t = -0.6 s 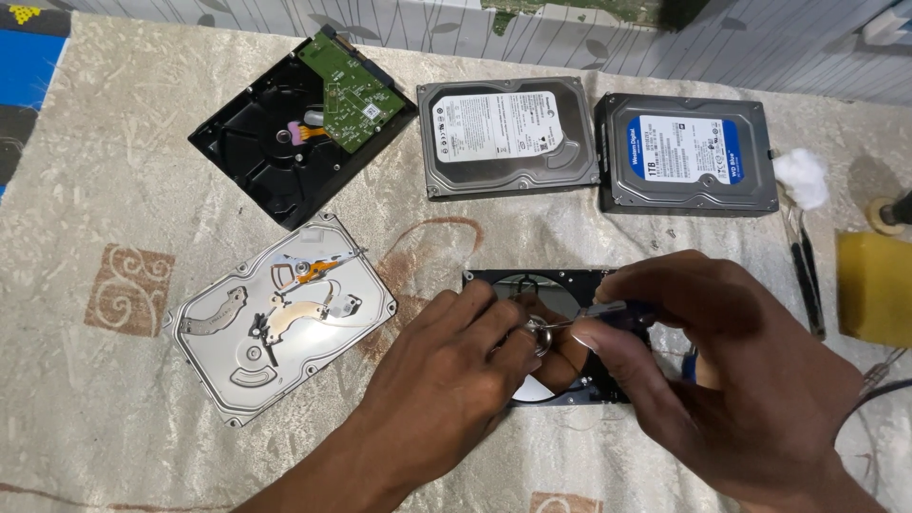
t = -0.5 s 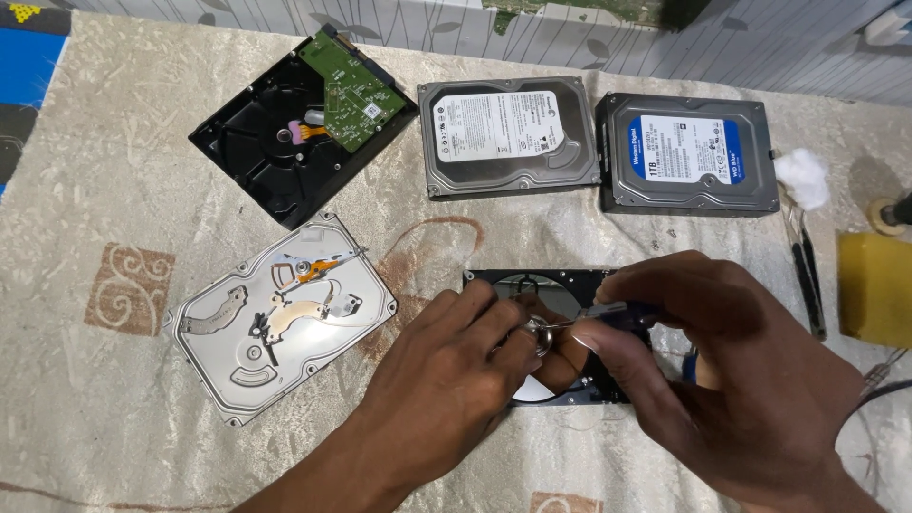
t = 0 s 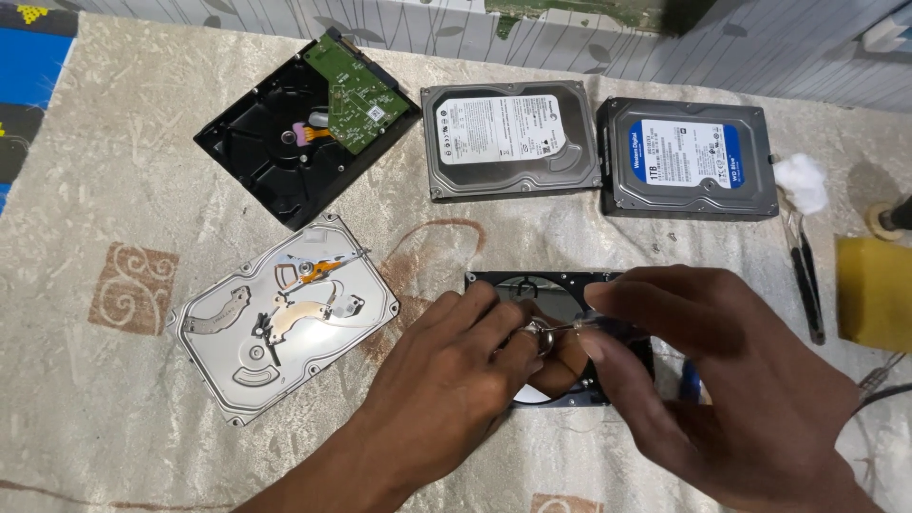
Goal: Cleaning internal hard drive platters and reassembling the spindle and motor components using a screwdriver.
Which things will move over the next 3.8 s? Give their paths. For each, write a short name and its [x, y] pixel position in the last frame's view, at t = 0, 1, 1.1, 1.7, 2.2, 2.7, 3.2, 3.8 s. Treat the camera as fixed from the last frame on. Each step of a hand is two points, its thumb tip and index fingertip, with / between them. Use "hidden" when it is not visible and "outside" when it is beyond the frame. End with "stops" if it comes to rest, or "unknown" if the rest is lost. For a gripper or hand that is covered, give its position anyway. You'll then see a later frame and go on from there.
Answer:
small screwdriver with dark blue handle: [601, 322] [610, 311] [617, 314] [592, 331] [614, 311] [573, 336] [617, 325] [572, 316]
left hand: [512, 354]/[522, 346] [517, 344]/[519, 345] [518, 343]/[522, 341] [518, 353]/[522, 345] [536, 351]/[519, 339] [538, 365]/[532, 315] [540, 363]/[539, 311] [540, 364]/[521, 323]
right hand: [589, 354]/[615, 288] [576, 341]/[604, 298] [571, 341]/[610, 301] [615, 360]/[584, 306] [572, 274]/[703, 354] [570, 360]/[535, 285] [561, 291]/[696, 336] [583, 321]/[571, 292]

